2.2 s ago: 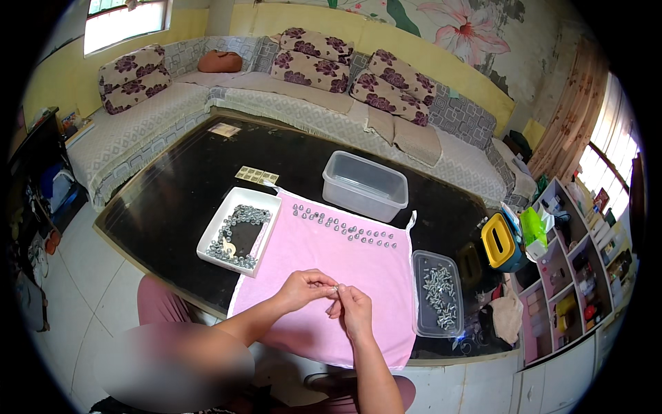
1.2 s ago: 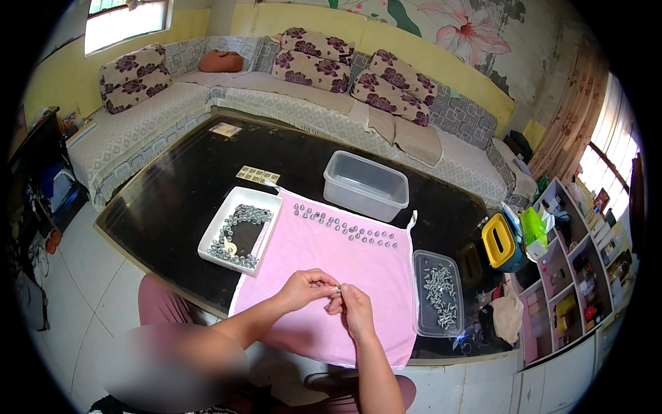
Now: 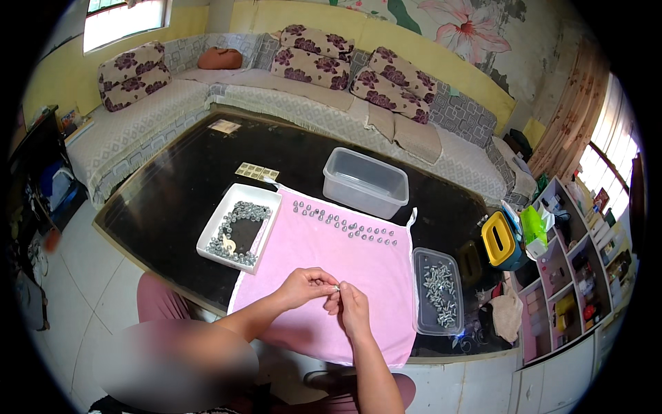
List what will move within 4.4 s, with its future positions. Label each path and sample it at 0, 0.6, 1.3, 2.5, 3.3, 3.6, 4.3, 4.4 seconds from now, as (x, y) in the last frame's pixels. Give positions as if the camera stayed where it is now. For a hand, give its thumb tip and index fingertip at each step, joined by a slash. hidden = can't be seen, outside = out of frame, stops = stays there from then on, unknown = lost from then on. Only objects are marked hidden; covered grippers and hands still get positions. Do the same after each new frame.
right hand: (341, 286)/(332, 293) (342, 283)/(333, 291) (345, 282)/(332, 296) (344, 283)/(331, 294) (343, 282)/(329, 294) (343, 282)/(330, 294) (365, 284)/(359, 288) (394, 285)/(391, 288)

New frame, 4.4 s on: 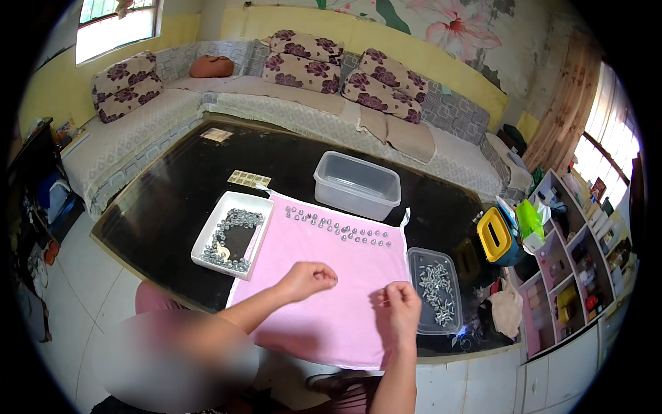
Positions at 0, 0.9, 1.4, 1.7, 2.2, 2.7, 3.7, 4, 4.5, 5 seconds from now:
small metal bolt with nut: (335, 280) (344, 246) stops
small metal bolt: hidden hidden hidden hidden (392, 288) (371, 289) (327, 289) stops
small metal nut: hidden hidden hidden hidden (246, 259) (253, 242) (326, 284) stops
left hand: (334, 284)/(333, 280) (311, 250)/(310, 242) (230, 254)/(230, 246) (233, 257)/(233, 248) (241, 262)/(243, 258) (251, 247)/(251, 242) (321, 286)/(326, 279) stops
right hand: (389, 287)/(386, 290) (429, 306)/(434, 298) (426, 306)/(428, 305) (425, 304)/(427, 304) (395, 288)/(394, 289) (336, 299)/(337, 297) (329, 291)/(329, 287) stops

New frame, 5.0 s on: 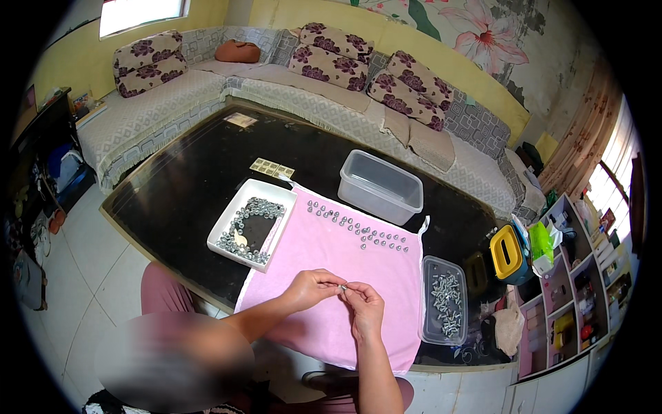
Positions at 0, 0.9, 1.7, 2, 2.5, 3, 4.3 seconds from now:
right hand: (348, 290)/(349, 285) (348, 289)/(351, 287) (346, 287)/(346, 281) (345, 288)/(346, 282) (348, 285)/(343, 287) (350, 284)/(338, 292) (346, 287)/(348, 286)

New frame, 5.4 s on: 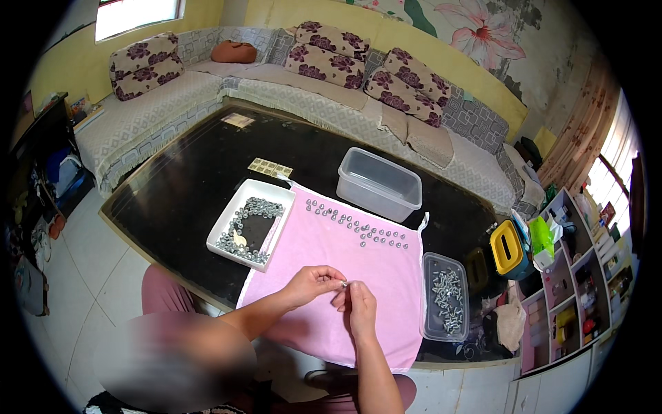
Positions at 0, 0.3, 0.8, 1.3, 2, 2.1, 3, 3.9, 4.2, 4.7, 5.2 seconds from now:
small metal bolt: (346, 285) (347, 286) (346, 285) (348, 287) (348, 288) (346, 286) (348, 287) (346, 289) (344, 289) (361, 260) (364, 253)
small metal nut: (344, 284) (345, 285) (344, 285) (346, 287) (346, 288) (344, 286) (346, 287) (345, 289) (344, 289) (361, 260) (364, 254)
left hand: (339, 283)/(342, 280) (339, 288)/(344, 283) (339, 286)/(343, 281) (341, 288)/(344, 283) (341, 289)/(345, 284) (341, 289)/(345, 284) (342, 289)/(345, 284) (341, 291)/(345, 286) (341, 294)/(344, 288) (359, 262)/(358, 258) (348, 261)/(353, 252)
right hand: (351, 285)/(341, 291) (353, 282)/(342, 290) (356, 281)/(342, 290) (355, 283)/(344, 290) (357, 282)/(343, 290) (358, 281)/(343, 289) (356, 281)/(344, 289) (353, 283)/(339, 294) (354, 283)/(336, 294) (412, 291)/(406, 296) (455, 316)/(457, 314)

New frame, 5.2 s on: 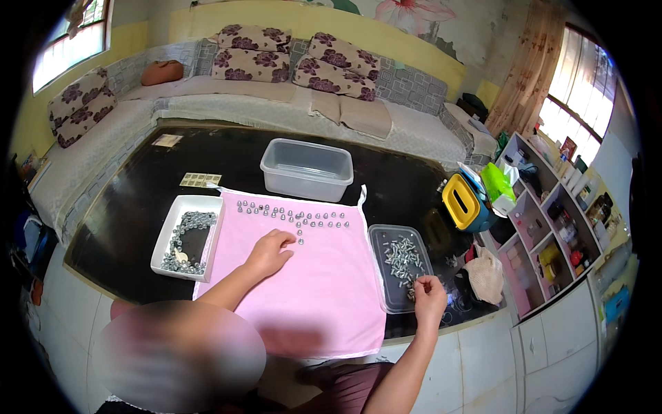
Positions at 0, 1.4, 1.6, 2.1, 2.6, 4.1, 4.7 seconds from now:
small metal bolt: hidden hidden hidden hidden (298, 283) (293, 272) (292, 270)
small metal nut: hidden hidden hidden (208, 246) (291, 279) (289, 274) (287, 272)
left hand: (291, 252)/(293, 242) (198, 266)/(200, 262) (196, 267)/(198, 262) (207, 250)/(207, 248) (285, 281)/(289, 277) (283, 275)/(287, 272) (280, 272)/(285, 271)
right hand: (418, 283)/(420, 281) (318, 287)/(318, 284) (322, 287)/(321, 284) (329, 288)/(330, 286) (303, 281)/(300, 281) (299, 273)/(296, 269) (299, 271)/(298, 263)

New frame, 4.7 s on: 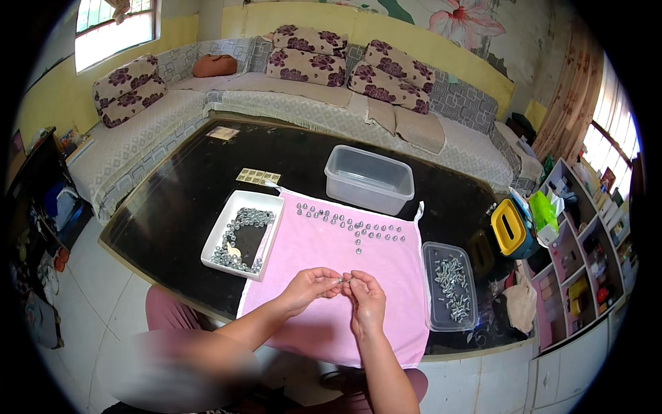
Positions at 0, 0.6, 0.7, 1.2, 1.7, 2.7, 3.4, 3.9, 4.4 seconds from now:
right hand: (354, 280)/(353, 273) (347, 279)/(346, 271) (347, 279)/(346, 272) (348, 278)/(348, 272) (346, 281)/(347, 274) (347, 280)/(347, 275) (347, 280)/(343, 277) (353, 277)/(339, 291) (352, 277)/(337, 292)

